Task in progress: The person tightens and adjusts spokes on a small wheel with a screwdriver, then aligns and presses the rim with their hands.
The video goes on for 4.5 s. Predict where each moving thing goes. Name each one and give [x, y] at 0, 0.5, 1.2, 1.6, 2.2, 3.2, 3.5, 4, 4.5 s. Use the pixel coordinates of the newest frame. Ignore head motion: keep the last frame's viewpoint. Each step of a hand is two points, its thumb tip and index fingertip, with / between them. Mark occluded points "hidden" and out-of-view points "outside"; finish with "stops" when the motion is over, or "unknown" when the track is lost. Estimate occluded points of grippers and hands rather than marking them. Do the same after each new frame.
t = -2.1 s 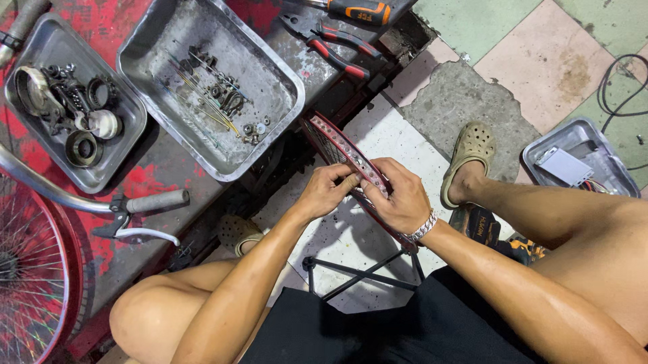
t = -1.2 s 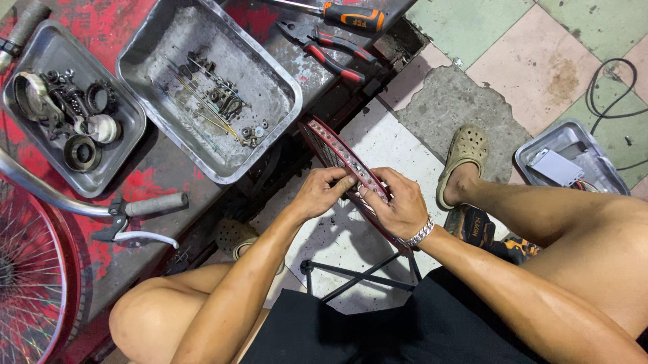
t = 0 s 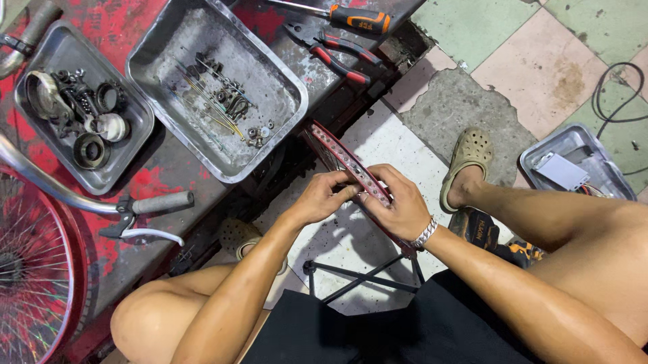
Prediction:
left hand: [356, 189]/[361, 179] [352, 185]/[356, 178] [230, 133]/[223, 124] [219, 133]/[224, 120] [214, 112]/[201, 108] [350, 171]/[344, 163] [352, 174]/[340, 165] [351, 171]/[340, 161] [344, 170]/[338, 159]
right hand: [366, 197]/[367, 175] [361, 195]/[365, 169] [361, 198]/[364, 172] [360, 201]/[364, 172] [359, 200]/[361, 172] [357, 203]/[350, 171] stops

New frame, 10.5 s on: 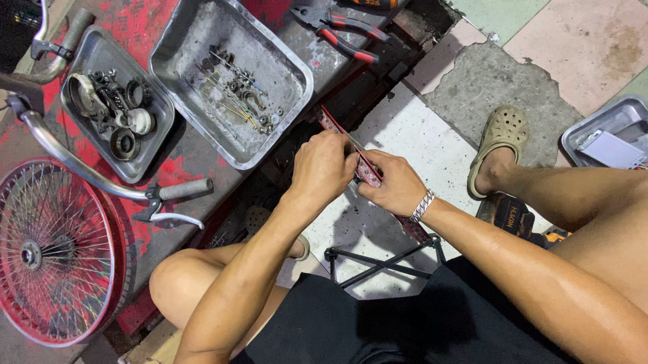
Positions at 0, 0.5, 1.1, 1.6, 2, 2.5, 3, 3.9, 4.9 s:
small red spoked wheel: [372, 177] [372, 177] [372, 177] [372, 177] [372, 178] [371, 176] [370, 175] [357, 168] [358, 169]
left hand: [356, 156]/[347, 152] [358, 156]/[348, 155] [359, 157]/[346, 151] [358, 158]/[349, 154] [359, 159]/[346, 155] [357, 160]/[346, 152] [354, 168]/[354, 153] [356, 167]/[360, 154] [358, 167]/[364, 154]
right hand: [362, 185]/[359, 158] [362, 186]/[359, 160] [362, 186]/[359, 160] [362, 186]/[358, 160] [363, 187]/[359, 161] [363, 185]/[360, 157] [363, 185]/[361, 140] [359, 162]/[355, 153] [361, 164]/[360, 155]

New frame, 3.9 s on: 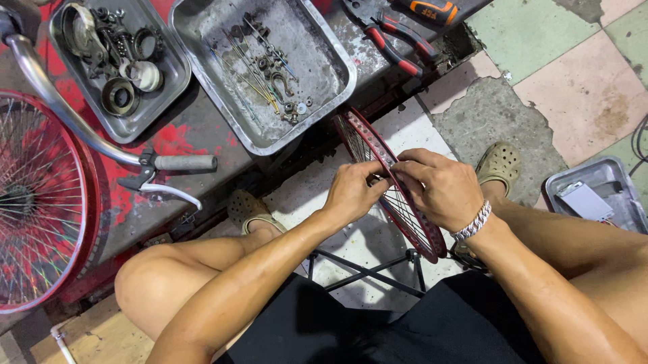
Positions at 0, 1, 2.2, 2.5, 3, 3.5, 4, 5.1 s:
small red spoked wheel: [391, 184] [392, 184] [389, 204] [386, 209] [387, 207] [395, 219] [401, 221] [402, 218]
left hand: [387, 182]/[393, 169] [389, 182]/[396, 170] [380, 196]/[384, 185] [380, 201]/[386, 191] [382, 217]/[389, 207] [389, 216]/[393, 205] [389, 209]/[391, 203] [392, 207]/[396, 202]
right hand: [400, 179]/[396, 168] [402, 181]/[402, 172] [393, 194]/[393, 186] [395, 197]/[395, 196] [400, 220]/[403, 213] [403, 214]/[405, 208] [406, 209]/[408, 205] [409, 209]/[411, 201]

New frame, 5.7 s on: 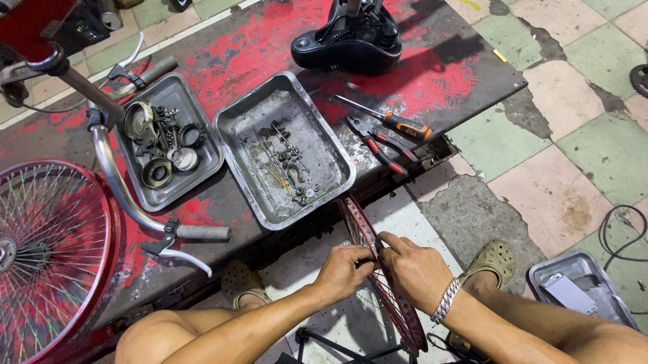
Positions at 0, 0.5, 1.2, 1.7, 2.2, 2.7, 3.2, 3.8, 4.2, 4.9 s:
small red spoked wheel: [383, 274] [383, 275] [383, 273] [378, 261] [375, 256] stops
left hand: [372, 264]/[375, 259] [372, 262]/[375, 257] [374, 265]/[378, 258] [371, 257]/[376, 248] [369, 256]/[373, 251] [372, 253]/[376, 249] [372, 253]/[376, 251] [372, 251]/[376, 248] stops
right hand: [389, 265]/[391, 258] [386, 265]/[389, 256] [389, 265]/[388, 254] [387, 255]/[389, 248] [386, 250]/[385, 243] stops

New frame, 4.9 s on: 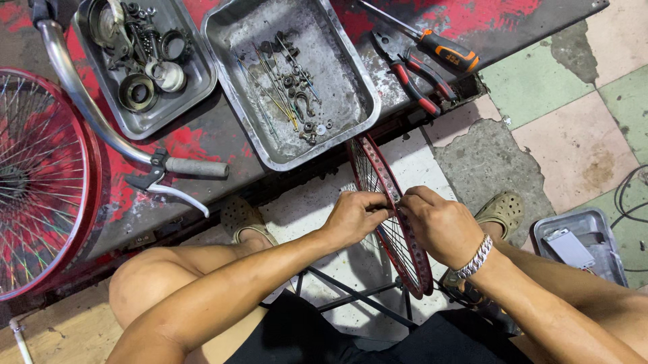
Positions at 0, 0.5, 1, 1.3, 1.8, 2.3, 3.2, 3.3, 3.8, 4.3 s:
right hand: [408, 216]/[406, 204] [406, 216]/[406, 207] [406, 218]/[404, 207] [408, 213]/[408, 204] [406, 215]/[405, 204] [406, 213]/[406, 205] [407, 214]/[407, 203] [406, 213]/[408, 204] [406, 214]/[402, 202] [414, 205]/[410, 188]

